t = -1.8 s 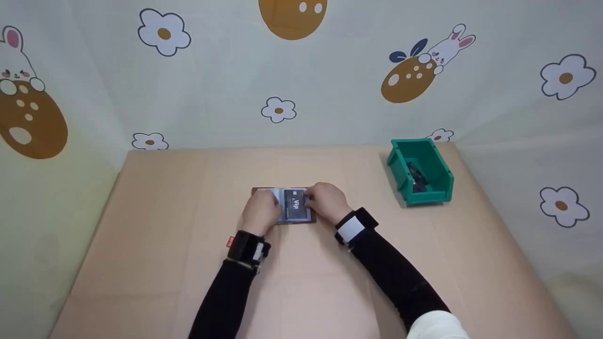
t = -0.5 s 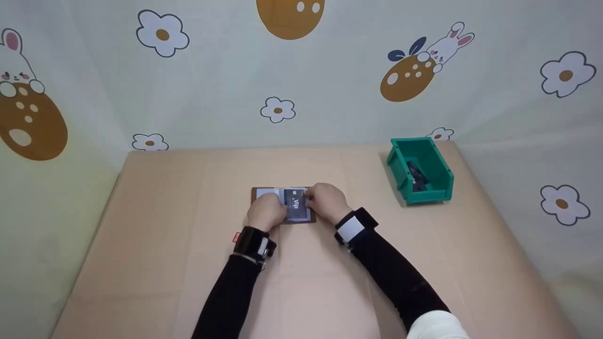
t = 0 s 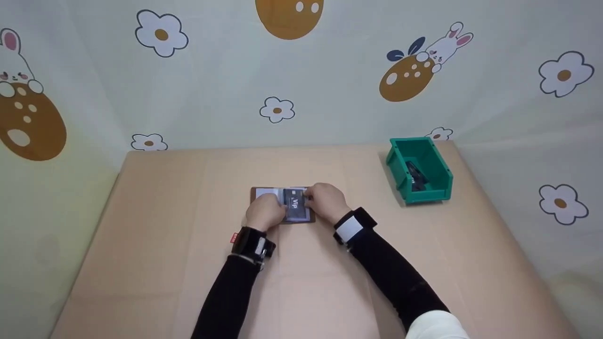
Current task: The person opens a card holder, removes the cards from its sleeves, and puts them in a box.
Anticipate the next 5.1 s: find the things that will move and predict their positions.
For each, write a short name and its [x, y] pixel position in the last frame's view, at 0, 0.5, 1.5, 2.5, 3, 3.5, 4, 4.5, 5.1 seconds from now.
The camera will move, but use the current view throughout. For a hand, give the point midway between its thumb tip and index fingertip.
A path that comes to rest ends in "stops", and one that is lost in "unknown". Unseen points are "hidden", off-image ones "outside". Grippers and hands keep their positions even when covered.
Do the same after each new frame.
black VIP card: [295, 203] [293, 203] [284, 202] [277, 200] [286, 190] [295, 189] stops
left hand: [279, 212] [278, 213] [266, 212] [260, 207] [270, 201] [277, 200] stops
right hand: [301, 202] [301, 203] [301, 201] [301, 202] [301, 203] [304, 204] [310, 190] [313, 184] [303, 193]

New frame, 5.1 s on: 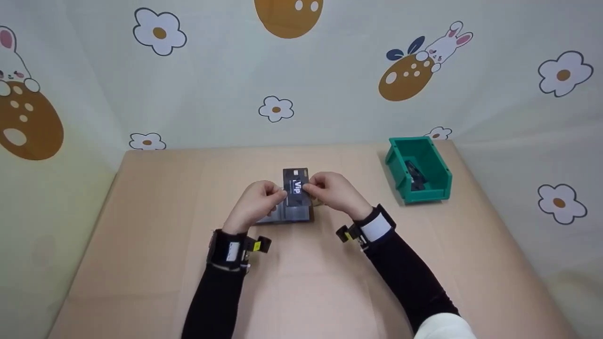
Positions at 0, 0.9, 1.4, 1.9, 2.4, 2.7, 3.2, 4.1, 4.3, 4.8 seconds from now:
black VIP card: [297, 187] [323, 181] [357, 173] [401, 162] [422, 161] [426, 164] hidden hidden hidden hidden
left hand: [279, 200] [254, 210] [248, 214] stops
right hand: [302, 193] [328, 186] [362, 176] [410, 163] [433, 163] [437, 165] [433, 168] [422, 167] [409, 165] [360, 176]

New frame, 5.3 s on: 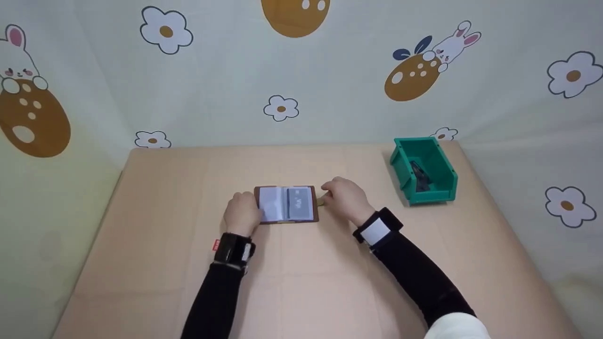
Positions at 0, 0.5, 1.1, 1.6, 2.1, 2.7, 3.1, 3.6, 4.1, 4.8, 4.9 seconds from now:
right hand: [320, 196] [308, 201] [305, 201] [304, 201] [299, 203] [295, 201] [291, 203] [284, 203] [280, 202] stops

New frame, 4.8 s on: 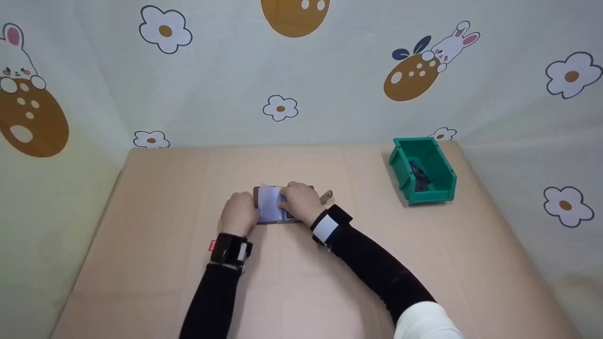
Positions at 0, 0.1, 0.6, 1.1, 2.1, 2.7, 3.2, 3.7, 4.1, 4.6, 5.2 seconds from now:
left hand: [250, 213] [249, 211] [255, 208] [253, 207] [253, 207] [253, 206] [254, 207] [278, 209] stops
right hand: [278, 204] [278, 204] [278, 204] [278, 204] [292, 195] [303, 196] stops

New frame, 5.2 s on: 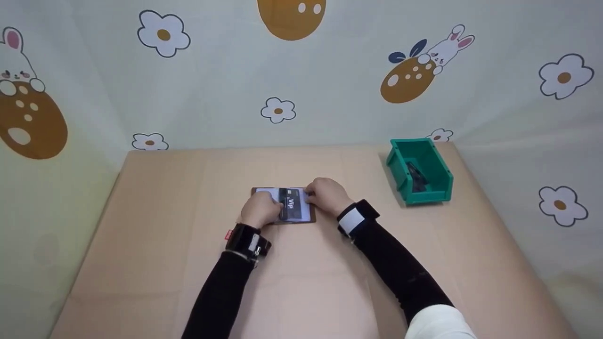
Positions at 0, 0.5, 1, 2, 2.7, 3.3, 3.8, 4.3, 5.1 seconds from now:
black VIP card: [290, 203] [284, 203] [277, 199] [278, 188] [282, 190] [289, 191] [311, 183] [354, 168] [427, 158]
left hand: [275, 211] [267, 210] [261, 206] [260, 199] [264, 202] [269, 202] [264, 201] [251, 217] [252, 219]
right hand: [302, 198] [301, 199] [302, 200] [304, 196] [301, 189] [294, 196] [315, 187] [358, 172] [432, 162]

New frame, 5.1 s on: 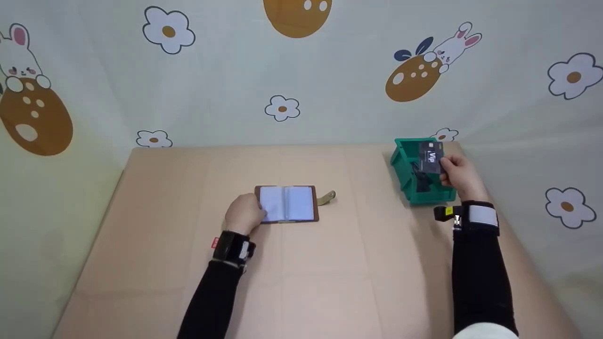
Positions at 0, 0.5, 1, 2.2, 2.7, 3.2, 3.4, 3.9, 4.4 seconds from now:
right hand: [438, 162] [437, 166] [435, 166] [333, 191] [309, 202] [306, 206] [306, 205] [304, 207] [295, 207]

